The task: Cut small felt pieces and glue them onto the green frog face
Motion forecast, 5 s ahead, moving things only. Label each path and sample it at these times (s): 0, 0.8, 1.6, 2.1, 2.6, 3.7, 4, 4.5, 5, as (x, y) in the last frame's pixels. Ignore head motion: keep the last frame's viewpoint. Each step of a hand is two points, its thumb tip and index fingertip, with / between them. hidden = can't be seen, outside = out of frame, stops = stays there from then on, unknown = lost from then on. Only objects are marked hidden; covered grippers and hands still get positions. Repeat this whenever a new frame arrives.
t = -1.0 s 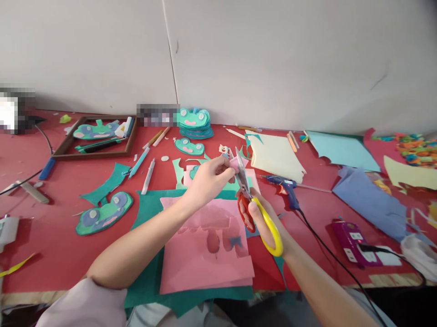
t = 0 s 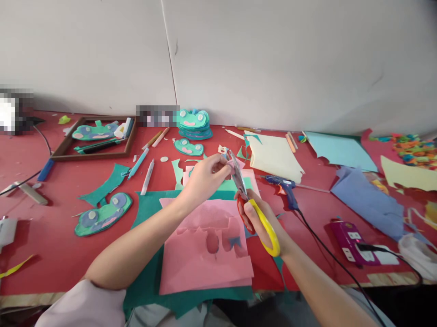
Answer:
left hand: (230, 168)/(230, 173) (232, 171)/(233, 176) (232, 171)/(232, 175) (232, 171)/(233, 175) (231, 171)/(232, 175) (234, 170)/(234, 175) (235, 171)/(234, 178) (236, 173)/(233, 180) (239, 170)/(235, 180)

